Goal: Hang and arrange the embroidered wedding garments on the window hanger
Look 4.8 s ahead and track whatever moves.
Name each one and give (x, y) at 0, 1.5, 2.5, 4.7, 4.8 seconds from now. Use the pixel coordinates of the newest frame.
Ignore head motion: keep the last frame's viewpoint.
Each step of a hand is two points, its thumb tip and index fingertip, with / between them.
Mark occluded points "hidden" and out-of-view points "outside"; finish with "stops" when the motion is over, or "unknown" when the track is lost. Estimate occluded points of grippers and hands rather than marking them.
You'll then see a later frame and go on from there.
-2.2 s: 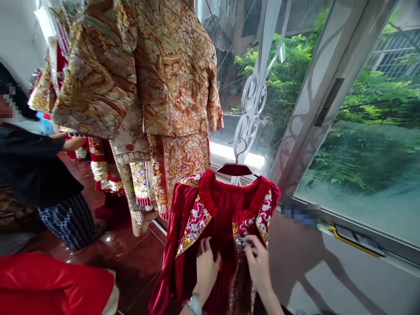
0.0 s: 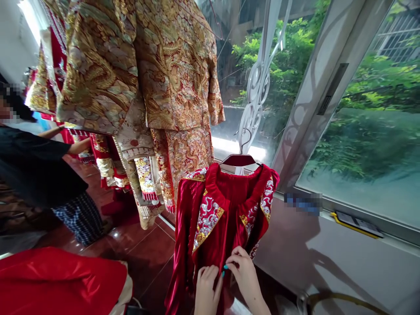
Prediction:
red embroidered velvet cape: (224, 234) (229, 224) (233, 217) (229, 223) (229, 221)
left hand: (220, 273)/(223, 275) (203, 220)/(206, 214) (210, 176)/(213, 167) (217, 168)/(215, 166) (216, 168)/(214, 167)
right hand: (229, 261)/(224, 268) (267, 198)/(266, 193) (272, 165)/(267, 169) (267, 178)/(272, 164) (265, 177)/(269, 164)

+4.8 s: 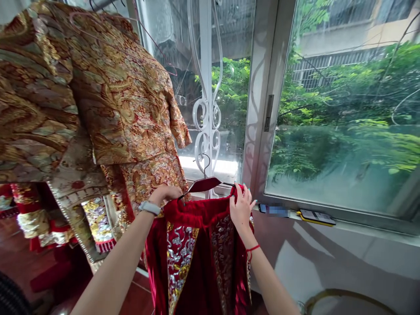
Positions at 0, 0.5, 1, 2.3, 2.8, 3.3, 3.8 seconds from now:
red embroidered velvet cape: (202, 256) (202, 248) (210, 251) (204, 261) (209, 263) (203, 254) (199, 260)
left hand: (184, 198)/(180, 197) (167, 185)/(168, 182) (174, 208)/(176, 203) (161, 211)/(166, 208) (158, 218)/(159, 211) (215, 258)/(214, 249) (205, 259)/(207, 256)
right hand: (233, 196)/(235, 182) (246, 186)/(238, 179) (236, 194)/(231, 179) (263, 196)/(252, 181) (256, 212)/(254, 196) (217, 242)/(210, 234) (212, 250)/(206, 241)

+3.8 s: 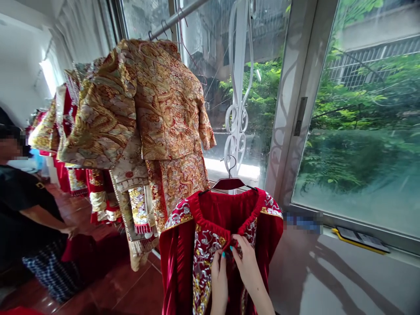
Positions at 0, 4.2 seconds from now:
red embroidered velvet cape: (222, 254) (231, 272)
right hand: (235, 247)/(228, 238) (215, 211)/(220, 210)

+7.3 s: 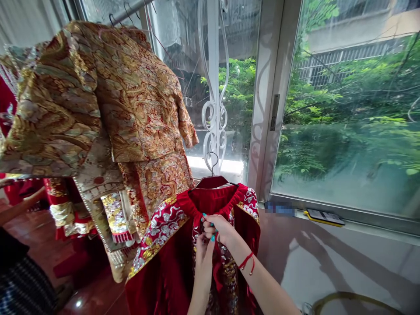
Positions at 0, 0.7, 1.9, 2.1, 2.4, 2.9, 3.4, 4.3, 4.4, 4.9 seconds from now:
red embroidered velvet cape: (207, 254) (217, 256) (214, 257) (211, 259) (208, 266) (204, 271) (208, 270) (217, 267) (217, 267) (212, 264)
left hand: (214, 239)/(210, 236) (224, 249)/(224, 263) (210, 247)/(214, 257) (206, 246)/(210, 256) (214, 248)/(216, 260) (203, 269)/(206, 286) (209, 244)/(210, 257) (217, 243)/(213, 264) (217, 244)/(214, 264) (205, 225)/(209, 231)

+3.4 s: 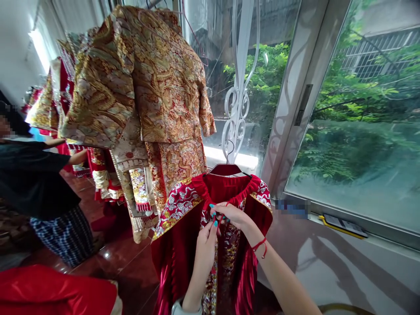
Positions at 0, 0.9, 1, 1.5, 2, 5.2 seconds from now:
red embroidered velvet cape: (215, 241) (224, 239) (224, 240) (220, 235) (220, 231) (231, 216)
left hand: (218, 219)/(217, 231) (226, 218)/(221, 235) (226, 219)/(221, 236) (217, 202)/(219, 208) (220, 201)/(228, 205) (224, 199)/(219, 195)
right hand: (209, 206)/(214, 215) (213, 217)/(204, 206) (211, 218)/(204, 208) (224, 205)/(218, 209) (226, 210)/(223, 213) (259, 194)/(255, 198)

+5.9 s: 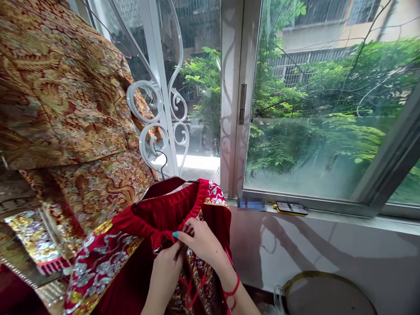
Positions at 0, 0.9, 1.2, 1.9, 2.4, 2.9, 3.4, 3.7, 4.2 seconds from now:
red embroidered velvet cape: (172, 258) (163, 262) (158, 262) (156, 280) (159, 286) (155, 297) (147, 307) (149, 305) (162, 277)
left hand: (183, 247)/(190, 246) (156, 248)/(153, 250) (147, 255)/(151, 255) (158, 251)/(167, 234) (159, 252)/(168, 246) (129, 260)/(139, 256) (133, 268)/(130, 278) (134, 272)/(137, 278) (71, 240)/(83, 227)
right hand: (178, 236)/(180, 235) (185, 226)/(182, 236) (189, 240)/(182, 238) (154, 247)/(154, 253) (169, 248)/(163, 252) (182, 233)/(180, 236) (179, 244)/(184, 245) (186, 251)/(189, 254) (213, 217)/(218, 196)

